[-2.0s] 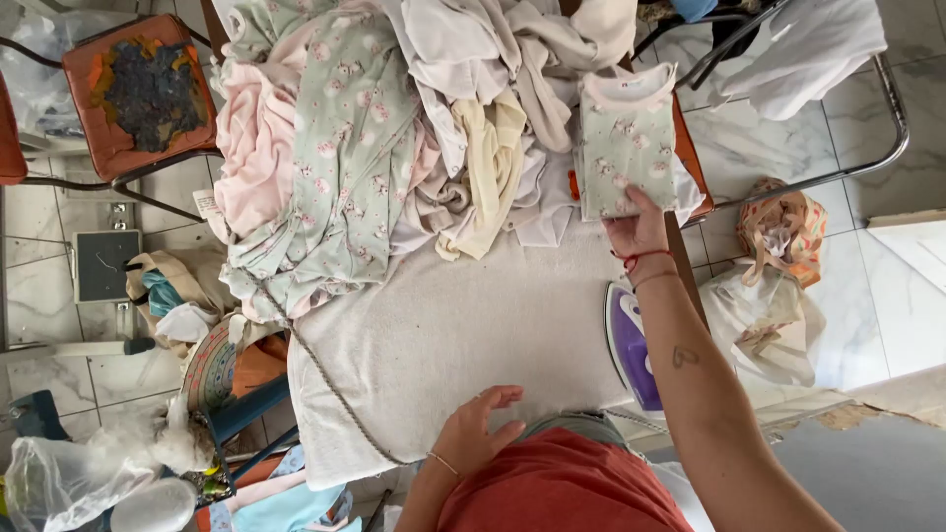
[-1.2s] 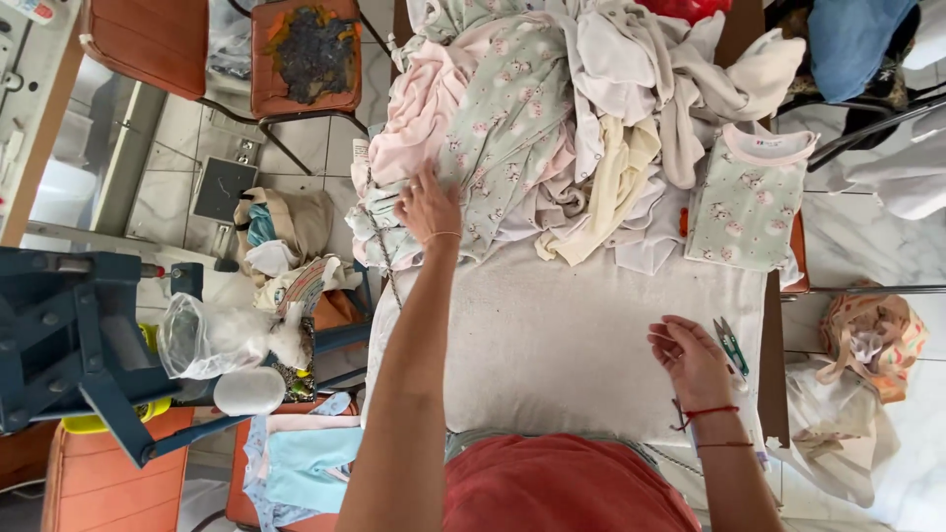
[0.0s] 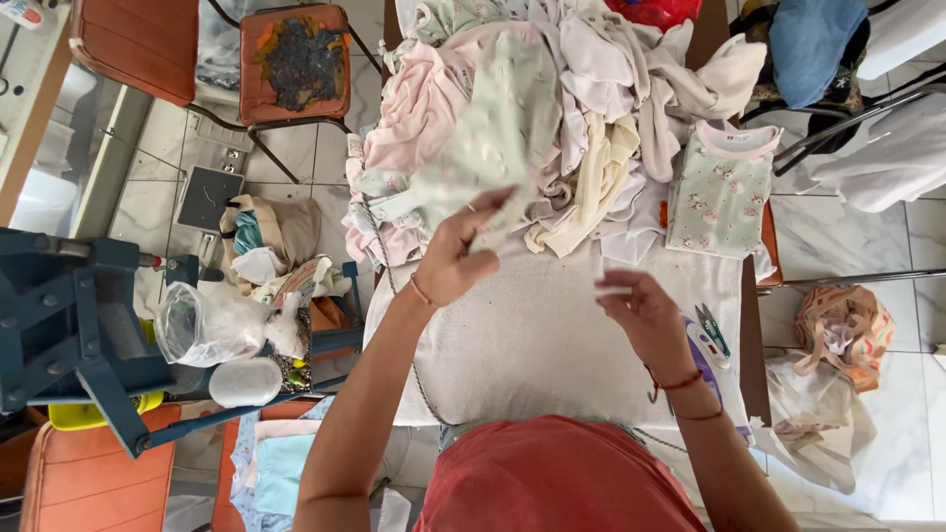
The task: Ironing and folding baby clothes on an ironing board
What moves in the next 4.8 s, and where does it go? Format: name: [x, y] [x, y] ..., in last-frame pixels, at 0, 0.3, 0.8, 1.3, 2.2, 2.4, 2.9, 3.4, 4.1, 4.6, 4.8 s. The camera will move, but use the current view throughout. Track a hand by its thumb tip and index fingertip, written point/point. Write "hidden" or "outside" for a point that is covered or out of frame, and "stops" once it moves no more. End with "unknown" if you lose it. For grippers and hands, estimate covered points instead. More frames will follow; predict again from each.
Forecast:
green long-sleeved bunny-print onesie: [491, 148] [504, 356] [508, 230] [544, 313] [543, 348] [545, 342] [542, 344] [514, 337] [508, 335] [508, 328] [518, 329]
purple and white iron: [705, 369] [705, 369] [705, 369] [705, 369] [705, 369] [705, 369] [684, 371] [577, 334] [582, 363] [507, 369] [457, 367]
left hand: [491, 266]/[516, 231] [478, 356]/[534, 310] [396, 208]/[398, 204] [470, 378]/[472, 380] [474, 311]/[475, 298] [467, 293]/[465, 282] [471, 284]/[450, 253] [487, 256]/[483, 249] [441, 386]/[422, 385] [421, 388]/[415, 398] [421, 388]/[416, 398]
right hand: [600, 299]/[606, 270] [530, 312]/[533, 285] [773, 241]/[768, 217] [644, 378]/[641, 378] [620, 313]/[621, 307] [634, 308]/[635, 304] [700, 363]/[718, 356] [574, 336]/[576, 314] [580, 365]/[580, 340] [511, 381]/[506, 362] [456, 379]/[444, 357]

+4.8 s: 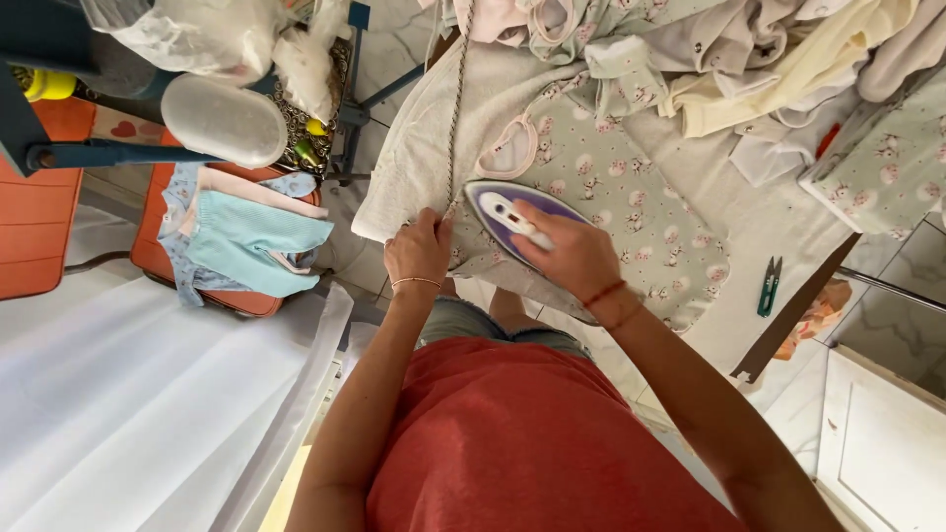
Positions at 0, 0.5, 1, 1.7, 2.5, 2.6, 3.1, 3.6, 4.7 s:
green long-sleeved bunny-print onesie: [599, 204] [582, 200] [593, 193] [574, 237] [565, 214] [570, 217] [601, 213] [574, 215] [665, 231]
purple and white iron: [528, 226] [585, 248] [555, 239] [578, 191] [626, 240] [656, 237] [513, 216] [670, 240] [600, 252]
left hand: [450, 223]/[436, 230] [449, 224]/[436, 230] [449, 225]/[437, 232] [451, 225]/[438, 229] [451, 227]/[438, 232] [451, 226]/[438, 231] [453, 227]/[440, 232] [456, 226]/[442, 232] [643, 228]/[649, 222]
right hand: [518, 239]/[516, 206] [575, 263]/[574, 230] [545, 258]/[534, 230] [573, 195]/[577, 162] [632, 239]/[639, 209] [664, 232]/[684, 206] [509, 227]/[506, 192] [690, 232]/[710, 211] [676, 259]/[684, 254]

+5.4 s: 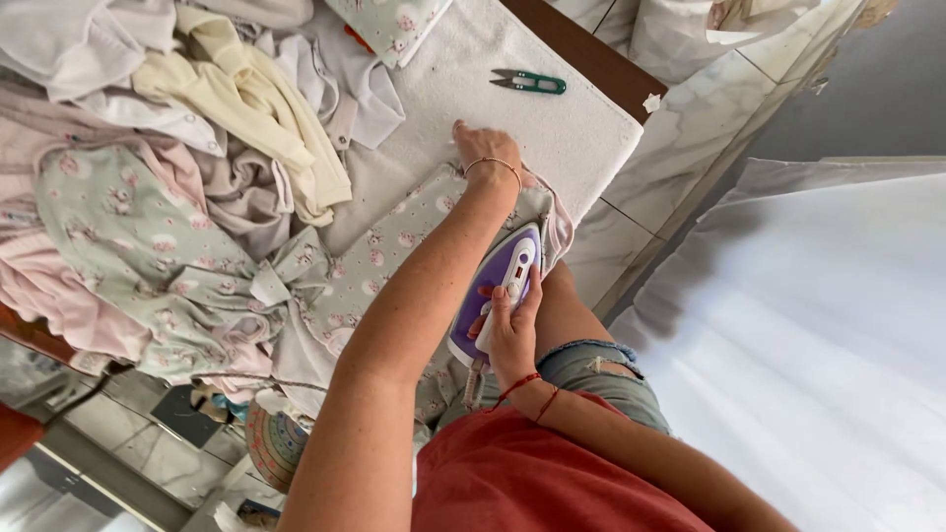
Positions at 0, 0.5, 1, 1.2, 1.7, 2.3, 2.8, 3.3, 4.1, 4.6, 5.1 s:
green long-sleeved bunny-print onesie: [402, 266] [445, 269] [435, 275] [431, 276] [441, 272] [438, 279] [427, 278] [429, 283] [424, 284] [427, 280] [420, 286]
purple and white iron: [500, 296] [494, 290] [516, 244] [512, 225] [513, 224] [513, 224] [470, 204] [452, 222] [424, 204] [395, 203] [399, 210]
left hand: [530, 179]/[498, 159] [533, 170]/[538, 163] [492, 153]/[522, 133] [479, 127]/[481, 129] [468, 125]/[465, 126] [441, 171]/[422, 173] [398, 167]/[389, 177] [385, 202]/[373, 207] [364, 215]/[352, 224] [336, 248]/[316, 255] [313, 261]/[318, 260]
right hand: [504, 292]/[533, 268] [491, 290]/[522, 264] [519, 241]/[542, 214] [514, 220]/[533, 192] [513, 222]/[521, 193] [514, 224]/[524, 188] [472, 203]/[469, 166] [443, 227]/[435, 187] [418, 201]/[398, 167] [381, 202]/[366, 168] [380, 199]/[375, 170]

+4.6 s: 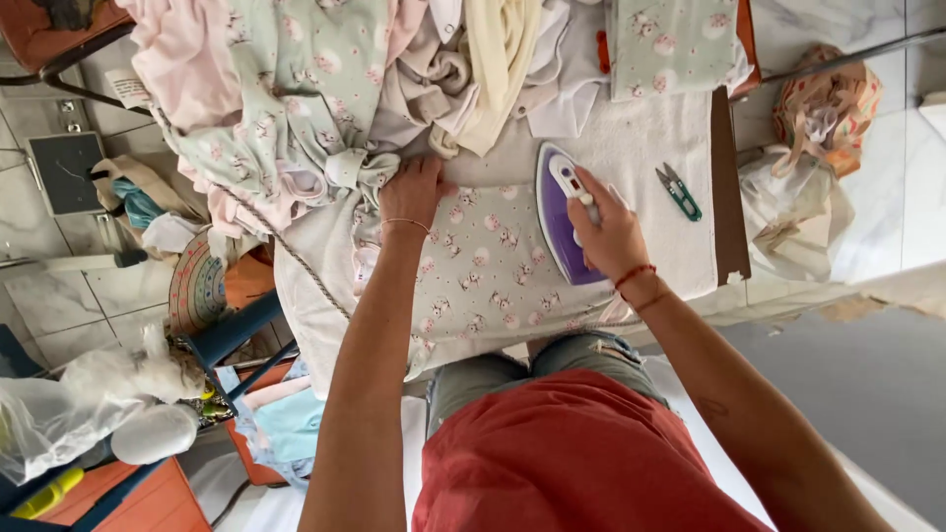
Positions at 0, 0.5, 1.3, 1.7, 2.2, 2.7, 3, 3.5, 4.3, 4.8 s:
green long-sleeved bunny-print onesie: [485, 266] [483, 273] [432, 277] [416, 291] [424, 283] [492, 277] [510, 279] [316, 452] [371, 439] [391, 381]
purple and white iron: [572, 213] [563, 216] [541, 276] [441, 263] [455, 264] [632, 298] [658, 271] [637, 262] [595, 265] [595, 265]
left hand: [446, 185]/[431, 179] [437, 186]/[440, 188] [377, 273]/[336, 252] [347, 311]/[346, 308] [349, 275]/[337, 268] [395, 250]/[384, 252] [439, 242]/[415, 234] outside/[273, 462] [326, 442]/[344, 400] [323, 365]/[315, 343]
right hand: [567, 205]/[572, 168] [563, 200]/[569, 173] [538, 277]/[535, 245] [433, 270]/[416, 242] [437, 271]/[427, 236] [647, 293]/[651, 260] [668, 266]/[677, 229] [634, 252]/[637, 211] [486, 429]/[457, 386] [481, 365]/[511, 351]

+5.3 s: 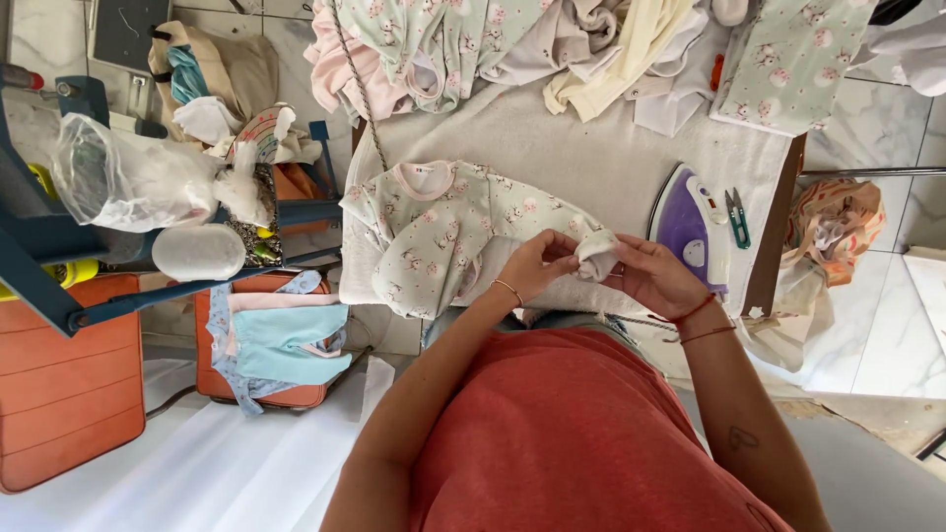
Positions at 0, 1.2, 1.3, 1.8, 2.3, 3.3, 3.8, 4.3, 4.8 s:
green long-sleeved bunny-print onesie: [451, 229] [452, 236] [454, 236] [442, 223] [433, 224] [440, 225] [433, 227] [436, 227] [433, 219]
purple and white iron: [692, 231] [692, 231] [692, 231] [692, 231] [692, 231] [692, 231] [691, 233] [551, 228] [522, 210]
left hand: [582, 262]/[577, 249] [529, 252]/[539, 226] [512, 251]/[524, 224] [447, 216]/[461, 186] [542, 263]/[533, 249] [530, 234]/[530, 203] [588, 285]/[613, 255] [458, 181]/[446, 165] [455, 177]/[444, 165]
right hand: [618, 244]/[599, 238] [690, 238]/[675, 227] [667, 239]/[661, 231] [615, 267]/[620, 266] [599, 248]/[612, 246] [619, 265]/[636, 216] [686, 229]/[722, 208] [541, 231]/[540, 198] [512, 218]/[505, 188]

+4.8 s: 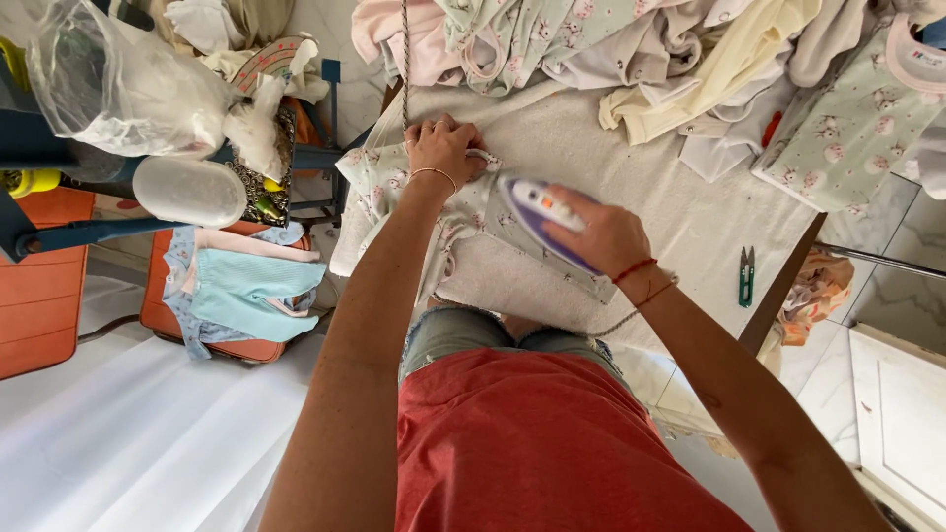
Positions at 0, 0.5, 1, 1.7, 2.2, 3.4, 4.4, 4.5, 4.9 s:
green long-sleeved bunny-print onesie: [451, 204] [457, 207] [467, 211] [678, 278] [705, 187] [677, 179] stops
purple and white iron: [554, 222] [562, 232] [706, 290] [726, 324] [726, 324] [647, 292] [565, 209] [551, 223] [509, 272]
left hand: [482, 163]/[474, 148] [484, 164]/[476, 148] [466, 178]/[450, 154] [544, 283]/[537, 255] [480, 251]/[469, 247] [560, 260]/[572, 219] [469, 292]/[464, 249] [452, 290]/[456, 250] [382, 276]/[401, 264]
right hand: [542, 227]/[541, 193] [544, 247]/[544, 214] [693, 285]/[724, 259] [809, 280]/[820, 266] [771, 113]/[811, 55] [648, 296]/[672, 258] [547, 200]/[571, 164] [536, 225]/[555, 183] [497, 289]/[485, 249]

